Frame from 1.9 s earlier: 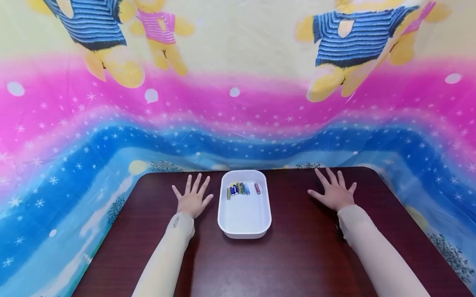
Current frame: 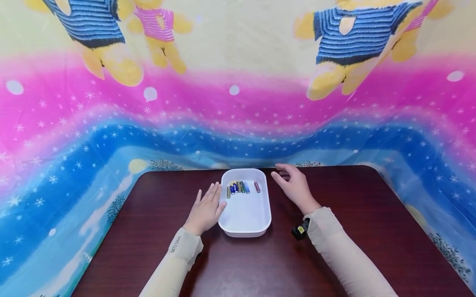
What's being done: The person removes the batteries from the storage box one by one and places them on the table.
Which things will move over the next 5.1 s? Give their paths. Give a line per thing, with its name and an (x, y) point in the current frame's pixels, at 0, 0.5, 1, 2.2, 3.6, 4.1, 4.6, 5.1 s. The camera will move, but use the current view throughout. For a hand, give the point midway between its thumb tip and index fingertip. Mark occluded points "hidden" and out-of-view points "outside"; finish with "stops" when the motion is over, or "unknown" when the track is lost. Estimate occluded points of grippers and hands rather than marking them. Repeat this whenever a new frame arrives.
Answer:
right hand: (276, 169) (259, 169) (246, 170) (230, 185) (229, 191) stops

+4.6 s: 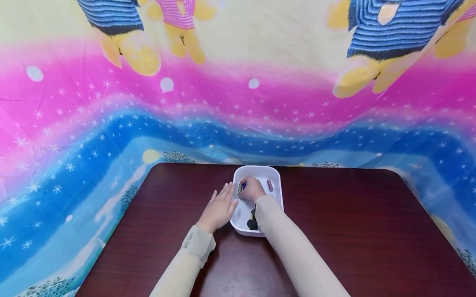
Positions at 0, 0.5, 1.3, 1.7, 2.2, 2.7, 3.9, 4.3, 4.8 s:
olive-gold battery: (240, 189) (240, 190) (240, 189) (241, 187) (242, 185) (242, 183) (255, 183) (260, 184) (272, 186)
right hand: (242, 191) (242, 191) (243, 191) (243, 189) (244, 186) (244, 184) (256, 183) (261, 185) (274, 186)

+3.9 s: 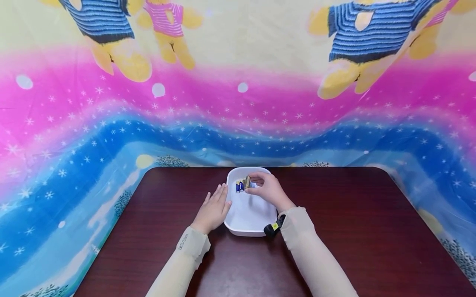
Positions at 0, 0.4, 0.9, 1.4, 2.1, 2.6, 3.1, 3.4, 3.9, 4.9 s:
olive-gold battery: (247, 183) (251, 184) (263, 186) (273, 187) (282, 192) (282, 197) (280, 203) (279, 205) (279, 207) (278, 209)
right hand: (248, 184) (253, 185) (265, 186) (275, 187) (284, 193) (284, 198) (282, 205) (282, 206) (281, 208) (280, 210)

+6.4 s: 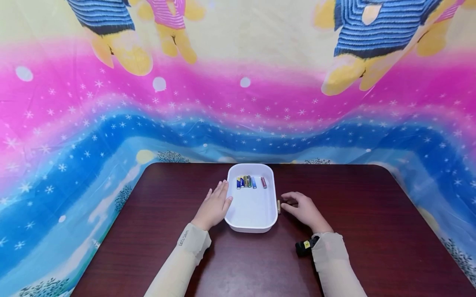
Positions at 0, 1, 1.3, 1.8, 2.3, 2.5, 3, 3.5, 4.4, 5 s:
right hand: (284, 201) (280, 190) (275, 185) (265, 179) (254, 174) (251, 175) (242, 175) (240, 177) (240, 183) (239, 182)

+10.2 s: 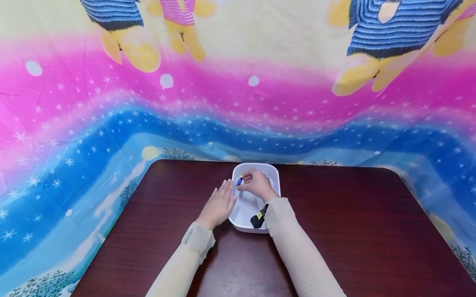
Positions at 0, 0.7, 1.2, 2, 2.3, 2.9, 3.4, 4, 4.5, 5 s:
dark blue battery with gold tip: (240, 181) (241, 179) (247, 179) (256, 183) (261, 185) (274, 189) (286, 193) (292, 199) (292, 203) (291, 205)
right hand: (241, 183) (243, 181) (248, 180) (258, 185) (263, 186) (276, 190) (288, 194) (294, 200) (294, 205) (294, 206)

